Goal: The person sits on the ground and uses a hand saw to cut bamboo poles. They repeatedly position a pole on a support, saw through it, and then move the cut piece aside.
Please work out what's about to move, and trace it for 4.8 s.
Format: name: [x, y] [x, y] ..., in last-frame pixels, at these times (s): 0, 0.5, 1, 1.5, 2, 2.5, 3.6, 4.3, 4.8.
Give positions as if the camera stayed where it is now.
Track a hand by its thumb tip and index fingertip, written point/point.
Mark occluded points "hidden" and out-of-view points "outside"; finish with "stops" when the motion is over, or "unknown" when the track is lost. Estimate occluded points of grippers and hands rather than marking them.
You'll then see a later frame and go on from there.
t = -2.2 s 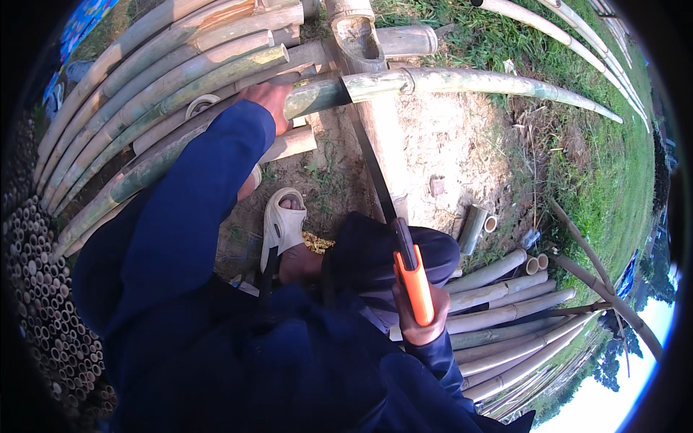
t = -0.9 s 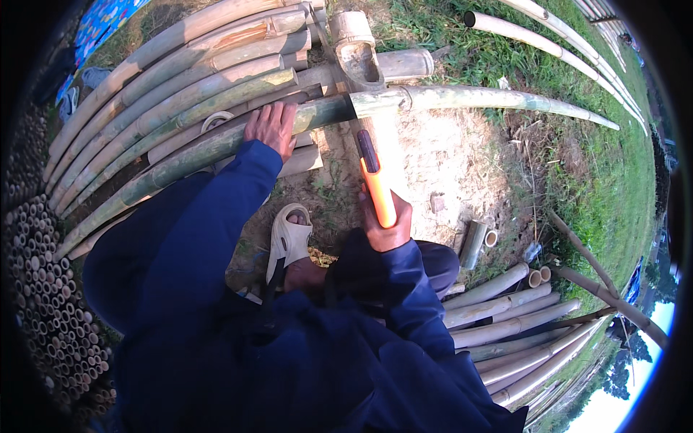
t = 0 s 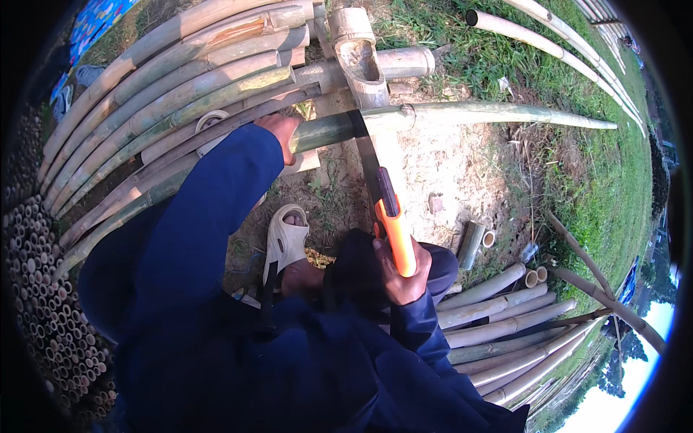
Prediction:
hand saw with orange handle: [384, 186] [391, 212] [390, 211] [384, 191] [378, 172] [390, 210] [366, 167] [380, 231] [369, 183]
long green bamboo pole: [379, 119] [381, 106] [383, 110] [385, 106] [382, 107] [382, 105] [385, 104] [376, 105] [377, 104]
left hand: [288, 154]/[296, 121] [279, 135]/[283, 107] [285, 142]/[288, 108] [284, 135]/[290, 102] [287, 139]/[291, 106] [286, 136]/[289, 100] [289, 137]/[289, 100] [285, 138]/[286, 104] [288, 140]/[286, 107]
right hand: [379, 244]/[382, 233] [388, 262]/[392, 248] [384, 255]/[391, 241] [378, 247]/[383, 248] [374, 227]/[380, 226] [389, 265]/[392, 248] [359, 214]/[366, 222] [375, 266]/[379, 257] [367, 229]/[371, 226]

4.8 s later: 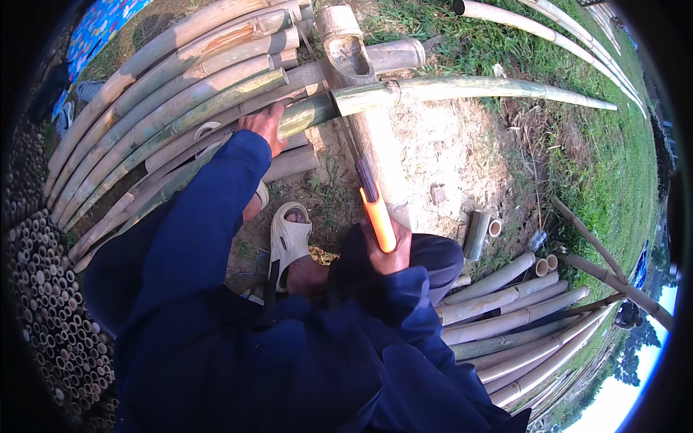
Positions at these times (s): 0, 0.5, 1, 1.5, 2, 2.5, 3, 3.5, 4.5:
hand saw with orange handle: [364, 175] [357, 170] [366, 195] [376, 228] [361, 176] [354, 161] [366, 189] [499, 230] [460, 179]
long green bamboo pole: [366, 96] [371, 89] [363, 91] [367, 96] [372, 91] [370, 88] [369, 86] [512, 99] [512, 99]
shorter green bamboo piece: hidden hidden hidden hidden hidden hidden hidden [207, 142] [199, 251]
left hand: [282, 140]/[278, 108] [280, 131]/[277, 95] [277, 135]/[272, 103] [277, 139]/[272, 104] [280, 134]/[276, 97] [277, 134]/[272, 97] [275, 135]/[271, 97] [274, 139]/[271, 99] [319, 208]/[320, 178]
right hand: [366, 221]/[369, 219] [354, 214]/[362, 222] [364, 240]/[367, 233] [369, 264]/[372, 255] [361, 216]/[362, 213] [350, 205]/[357, 207] [362, 232]/[365, 227] [474, 283]/[480, 276] [387, 228]/[403, 189]

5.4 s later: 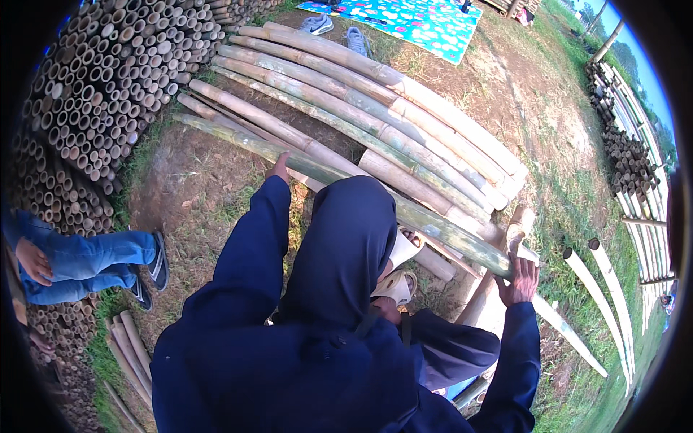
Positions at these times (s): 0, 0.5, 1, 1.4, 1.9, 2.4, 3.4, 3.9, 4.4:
shorter green bamboo piece: [341, 182] [353, 169] [390, 156] [389, 168] [453, 214] stops
thin brown bamboo stick: [303, 179] [303, 179] [303, 179] [303, 179] [303, 179] [376, 199] [423, 195] [414, 201] [450, 229]
left hand: [287, 147]/[277, 163] [329, 154]/[325, 159] [329, 167]/[323, 154] [347, 195]/[348, 174] [345, 177]/[355, 151] [323, 166]/[320, 157] [336, 152]/[337, 142] [305, 152]/[309, 136] [374, 170]/[383, 154]
right hand: [496, 278]/[512, 253] [493, 301]/[510, 282] [468, 242]/[477, 229] [452, 255]/[458, 250] [494, 257]/[495, 248] [470, 271]/[482, 272] [505, 254]/[518, 243] [484, 261]/[499, 251] [468, 267]/[482, 256]

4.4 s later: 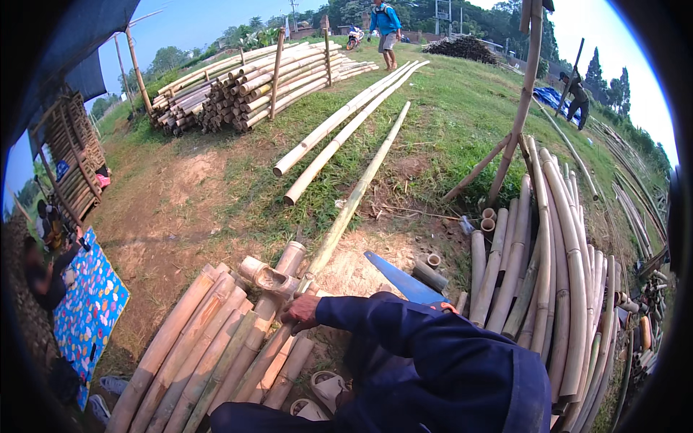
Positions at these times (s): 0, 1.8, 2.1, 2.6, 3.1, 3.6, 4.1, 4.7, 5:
long green bamboo pole: [363, 186] [356, 205] [315, 243] [290, 291] [304, 293] [329, 291] [246, 395] [233, 418] [239, 418]
thin brown bamboo stick: [258, 368] [326, 331] stops
left hand: [227, 406]/[212, 397] [325, 292]/[311, 290] [270, 342]/[253, 334] outside [237, 420]/[211, 393] [274, 415]/[259, 399] outside [257, 432]/[227, 418] [260, 424]/[241, 415]
right hand: [297, 335]/[286, 320] [375, 318]/[376, 308] [377, 316]/[377, 307] [380, 316]/[378, 305] [369, 316]/[366, 303] [377, 316]/[374, 302] [348, 299]/[329, 279] [331, 290]/[308, 284] [334, 284]/[313, 280]

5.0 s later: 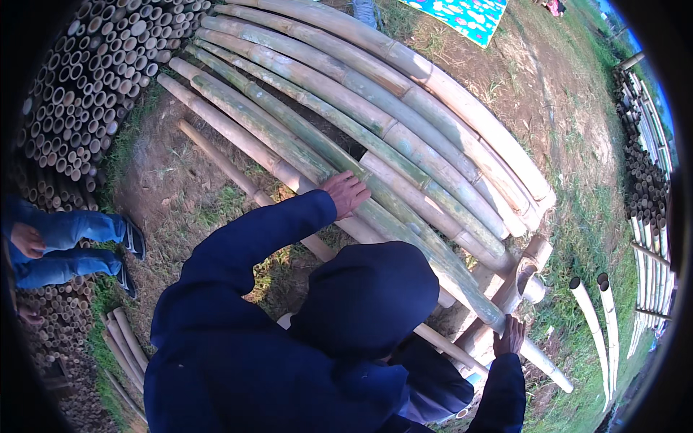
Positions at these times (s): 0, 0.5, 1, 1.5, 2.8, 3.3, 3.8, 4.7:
long green bamboo pole: [374, 214] [330, 190] [337, 195] [319, 200] [319, 200] [319, 200] [319, 200] [488, 295]
thin brown bamboo stick: [318, 247] [318, 247] [314, 239] [313, 242] [341, 179] [323, 169] [311, 163] [422, 241]
left hand: [350, 213]/[366, 193] [257, 145]/[263, 122] [268, 193]/[255, 199] [287, 208]/[295, 216] [259, 100]/[250, 107] [263, 107]/[243, 109] [253, 100]/[247, 104] [362, 225]/[375, 190]
right hand: [495, 335]/[507, 315] [428, 273]/[437, 252] [411, 254]/[417, 229] [428, 339]/[442, 323] [465, 300]/[475, 279] [440, 272]/[450, 250] [440, 273]/[450, 247] [418, 260]/[428, 241]

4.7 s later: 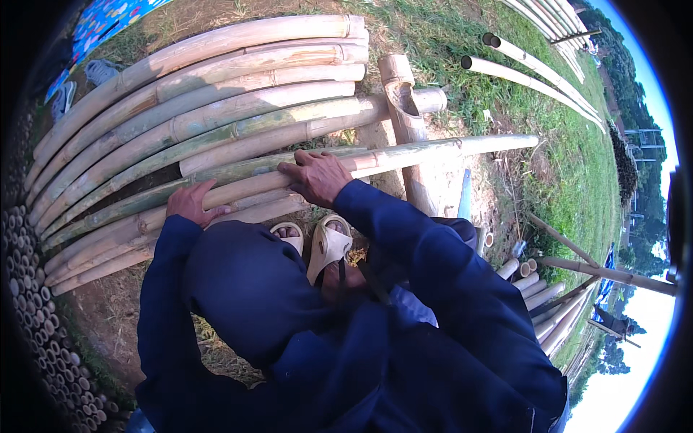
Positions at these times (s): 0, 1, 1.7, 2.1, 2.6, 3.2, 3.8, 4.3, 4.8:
hand saw with orange handle: [466, 197] [466, 197] [454, 235] [447, 231] [511, 259] [438, 210] [404, 222] [416, 251] [410, 233]
long green bamboo pole: [352, 161] [262, 180] [427, 159] [440, 158] [426, 154] [411, 170] [411, 167] [404, 168] [398, 167]
thin brown bamboo stick: [254, 185] [234, 192] [323, 177] [367, 168] [358, 170] [166, 260] stops
left hand: [230, 214]/[213, 179] [239, 212]/[224, 186] [261, 207]/[254, 162] [291, 192]/[299, 148] [306, 179]/[293, 136] [330, 181]/[321, 159] stops
right hand: [292, 189]/[284, 167] [491, 229]/[495, 220] [427, 283]/[432, 278] [428, 278]/[436, 271] [492, 300]/[493, 298] [434, 263]/[438, 251] [404, 273]/[408, 268] [418, 292]/[418, 277] [413, 284]/[414, 273]

